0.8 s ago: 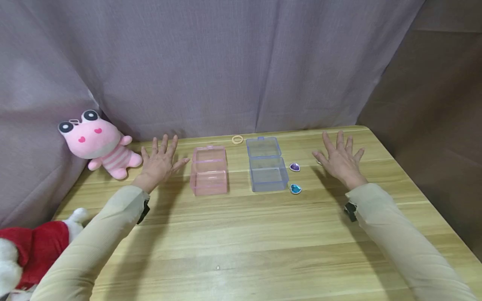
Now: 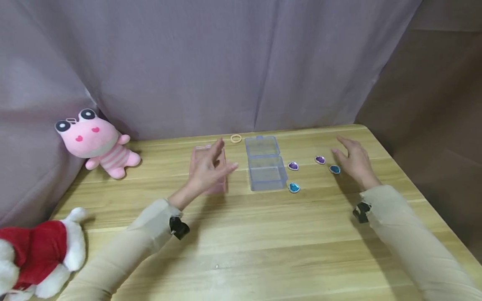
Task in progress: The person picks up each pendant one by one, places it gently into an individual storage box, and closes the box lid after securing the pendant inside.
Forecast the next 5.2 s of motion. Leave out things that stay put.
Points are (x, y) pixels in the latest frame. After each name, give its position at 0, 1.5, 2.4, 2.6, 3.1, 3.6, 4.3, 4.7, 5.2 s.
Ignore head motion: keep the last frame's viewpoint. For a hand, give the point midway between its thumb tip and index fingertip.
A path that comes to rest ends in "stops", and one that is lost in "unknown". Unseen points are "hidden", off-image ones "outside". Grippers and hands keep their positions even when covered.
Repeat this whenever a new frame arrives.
blue heart pendant: (334, 170) (334, 169) (276, 159) (266, 165) (258, 174) (255, 178) (255, 181) stops
left hand: (235, 151) (265, 169) stops
right hand: (342, 144) (339, 168) (285, 158) (275, 163) (266, 171) (264, 177) (265, 180) (264, 174) (299, 171)

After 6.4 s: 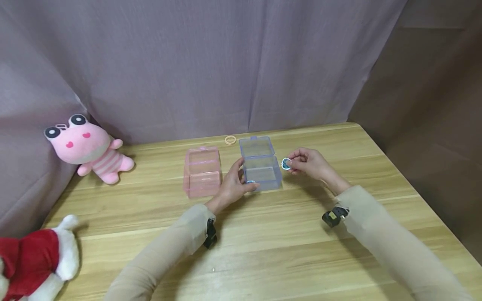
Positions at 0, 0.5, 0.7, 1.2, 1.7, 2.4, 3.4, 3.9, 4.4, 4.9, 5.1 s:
blue heart pendant: (286, 164) (257, 162) (253, 165) (249, 170) stops
left hand: (259, 171) (259, 171) (259, 171) (259, 171) (259, 171) (259, 170) (257, 171) (203, 161) (196, 176) (199, 177) (199, 178)
right hand: (295, 162) (267, 160) (263, 163) (260, 168) (260, 171) (266, 163) (293, 148) (287, 149) (305, 149) (325, 153) (323, 155)

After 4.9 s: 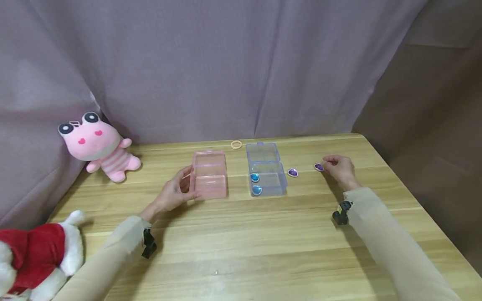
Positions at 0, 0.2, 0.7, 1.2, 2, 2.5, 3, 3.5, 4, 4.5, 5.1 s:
purple heart pendant: (319, 167) (319, 167) (319, 166) (304, 151) (207, 177) (201, 185) (201, 191) stops
right hand: (330, 161) (327, 163) (326, 165) (309, 151) (216, 175) (210, 184) (209, 188) (208, 188) (229, 159) (303, 162) (300, 170)

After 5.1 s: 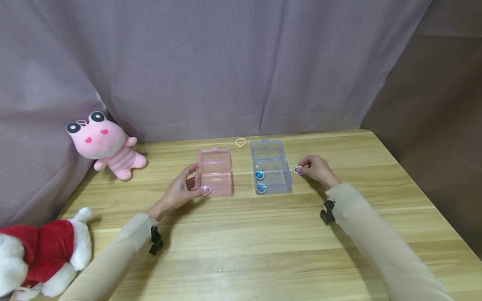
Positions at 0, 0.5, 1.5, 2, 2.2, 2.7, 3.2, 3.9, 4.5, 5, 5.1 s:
purple heart pendant: (298, 170) (303, 159) (213, 169) (203, 176) stops
right hand: (306, 168) (310, 157) (223, 168) (214, 175) (213, 177) (212, 177) (214, 177) (237, 147) (237, 145) (238, 161) (237, 163)

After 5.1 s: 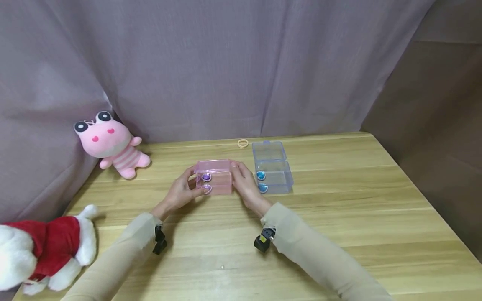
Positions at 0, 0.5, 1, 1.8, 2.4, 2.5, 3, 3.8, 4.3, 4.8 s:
left hand: (212, 177) (209, 173) (207, 171) (208, 172) (246, 166) (258, 171) (269, 177) (268, 176) (269, 176) (268, 171)
right hand: (239, 163) (237, 171) (237, 172) (237, 172) (284, 143) (295, 142) (295, 150) (295, 151) (297, 169) (297, 171)

